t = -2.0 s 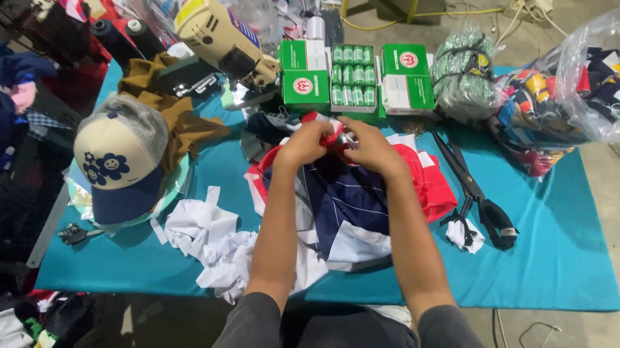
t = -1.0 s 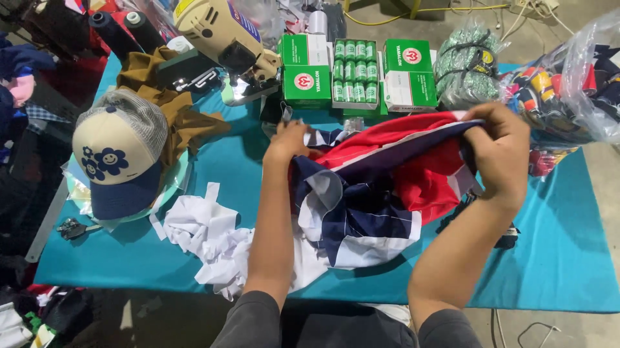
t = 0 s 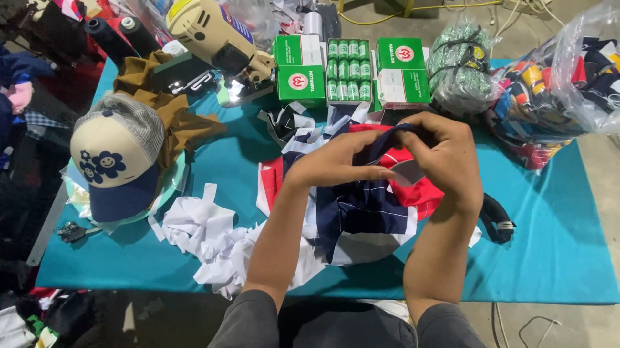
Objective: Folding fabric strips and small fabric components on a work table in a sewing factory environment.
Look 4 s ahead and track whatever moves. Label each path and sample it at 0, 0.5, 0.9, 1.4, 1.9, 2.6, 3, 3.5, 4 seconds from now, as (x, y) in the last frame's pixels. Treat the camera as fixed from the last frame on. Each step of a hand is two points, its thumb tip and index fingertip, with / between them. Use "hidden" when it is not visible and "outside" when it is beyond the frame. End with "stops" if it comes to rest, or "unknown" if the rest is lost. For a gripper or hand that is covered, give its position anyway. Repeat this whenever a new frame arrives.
navy and white fabric strip: (386, 143) (385, 127) (395, 150) (401, 140) (382, 124) (363, 110) (397, 107) (400, 122) (386, 149)
left hand: (389, 175)/(398, 145) (296, 108)/(304, 103) (381, 147)/(385, 128) (365, 168)/(368, 121) (360, 133)/(359, 114) (312, 89)/(312, 66) (238, 87)/(244, 72) (220, 86)/(230, 67) (392, 150)/(391, 100)
right hand: (402, 132)/(394, 129) (447, 140)/(451, 140) (450, 128)/(450, 122) (460, 123)/(450, 117) (439, 105)/(440, 98) (403, 139)/(409, 139) (564, 114)/(536, 128) (586, 119)/(574, 113) (397, 161)/(397, 152)

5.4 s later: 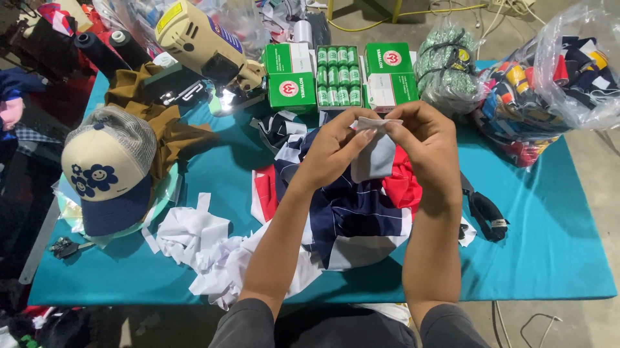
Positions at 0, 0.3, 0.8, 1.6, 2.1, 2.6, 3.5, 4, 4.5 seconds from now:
left hand: (368, 128)/(383, 117) (359, 123)/(368, 112) (364, 124)/(370, 118) (370, 125)/(374, 118) (365, 127)/(368, 119) (365, 123)/(368, 115) (363, 122)/(369, 111) (355, 122)/(364, 112) (367, 122)/(370, 118)
right hand: (387, 125)/(387, 114) (390, 125)/(388, 119) (384, 121)/(378, 120) (381, 130)/(378, 115) (384, 125)/(382, 122) (380, 126)/(378, 123) (390, 119)/(388, 111) (404, 113)/(392, 115) (387, 128)/(384, 119)

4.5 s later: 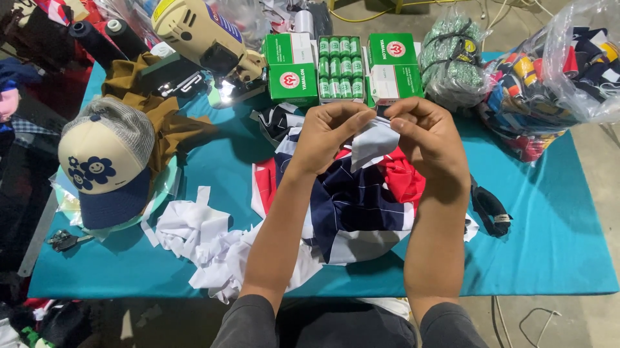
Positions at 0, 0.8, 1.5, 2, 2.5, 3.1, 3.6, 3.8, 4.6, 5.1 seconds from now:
navy and white fabric strip: (374, 141) (369, 142) (369, 145) (374, 141) (373, 149) (374, 145) (382, 124) (427, 117) (387, 151) (381, 121)
left hand: (370, 114)/(374, 110) (360, 122)/(365, 111) (363, 126)/(372, 112) (365, 119)/(371, 108) (371, 130)/(378, 115) (369, 129)/(374, 127) (391, 138)/(386, 94) (385, 140)/(384, 145) (392, 130)/(392, 127) (378, 118)/(374, 109)
right hand: (391, 120)/(387, 110) (383, 121)/(384, 110) (387, 118)/(381, 116) (386, 121)/(389, 112) (387, 128)/(381, 121) (384, 123)/(383, 115) (405, 110)/(402, 101) (499, 92)/(504, 81) (398, 134)/(387, 127) (372, 130)/(375, 110)

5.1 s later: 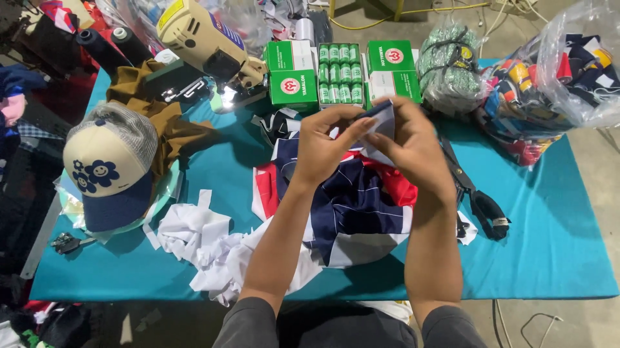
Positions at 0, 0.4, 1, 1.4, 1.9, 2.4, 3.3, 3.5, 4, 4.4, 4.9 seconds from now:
navy and white fabric strip: (378, 126) (323, 112) (380, 131) (373, 139) (378, 131) (379, 132) (379, 130) (378, 130) (385, 128) (383, 126) (428, 121)
left hand: (375, 123)/(371, 114) (220, 84)/(224, 88) (279, 93)/(279, 95) (369, 142)/(371, 135) (376, 136)/(378, 124) (370, 128)/(378, 121) (369, 128)/(376, 116) (373, 128)/(379, 114) (371, 127)/(376, 111) (370, 126)/(371, 114) (380, 154)/(376, 155)
right hand: (370, 134)/(372, 115) (393, 134)/(398, 132) (467, 116)/(482, 100) (386, 140)/(384, 123) (388, 129)/(386, 119) (388, 125)/(384, 116) (386, 121)/(383, 113) (387, 121)/(388, 112) (386, 124)/(385, 110) (383, 124)/(382, 97) (494, 112)/(499, 102)

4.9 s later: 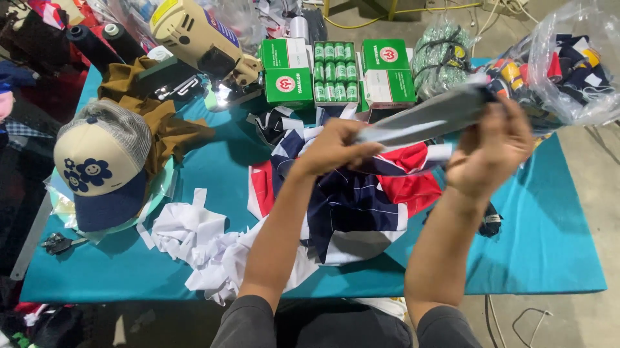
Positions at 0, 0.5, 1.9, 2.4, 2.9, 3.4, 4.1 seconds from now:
navy and white fabric strip: (424, 118) (439, 127) (307, 105) (322, 111) (363, 141) (372, 135) (379, 135)
left hand: (378, 151)/(374, 152) (300, 112)/(288, 126) (218, 78)/(232, 87) (210, 82)/(220, 86) (359, 140)/(357, 136) (370, 146)/(369, 127) (366, 137)/(379, 116)
right hand: (489, 109)/(494, 99) (605, 135)/(605, 116) (383, 138)/(391, 148) (442, 117)/(452, 128) (374, 143)/(369, 125) (379, 137)/(382, 125) (392, 129)/(385, 117)

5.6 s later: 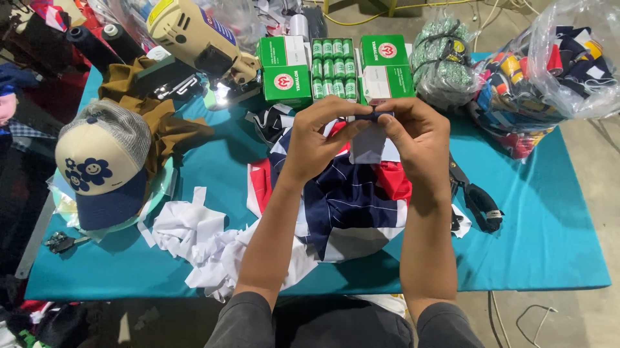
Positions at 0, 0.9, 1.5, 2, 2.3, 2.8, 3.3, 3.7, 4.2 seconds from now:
navy and white fabric strip: (372, 126) (376, 119) (382, 120) (421, 116) (467, 114) (460, 112) (375, 138) (353, 116) (294, 110)
left hand: (365, 121)/(371, 108) (366, 122)/(372, 102) (369, 126)/(373, 107) (395, 159)/(398, 140) (370, 140)/(372, 137) (302, 121)/(304, 133) (371, 143)/(376, 122) (338, 111)/(336, 97) (234, 78)/(226, 69)
right hand: (381, 115)/(378, 105) (383, 116)/(382, 101) (397, 127)/(403, 63) (459, 99)/(461, 88) (568, 104)/(578, 95) (590, 113)/(602, 104) (382, 135)/(383, 120) (362, 136)/(362, 136) (346, 166)/(350, 166)

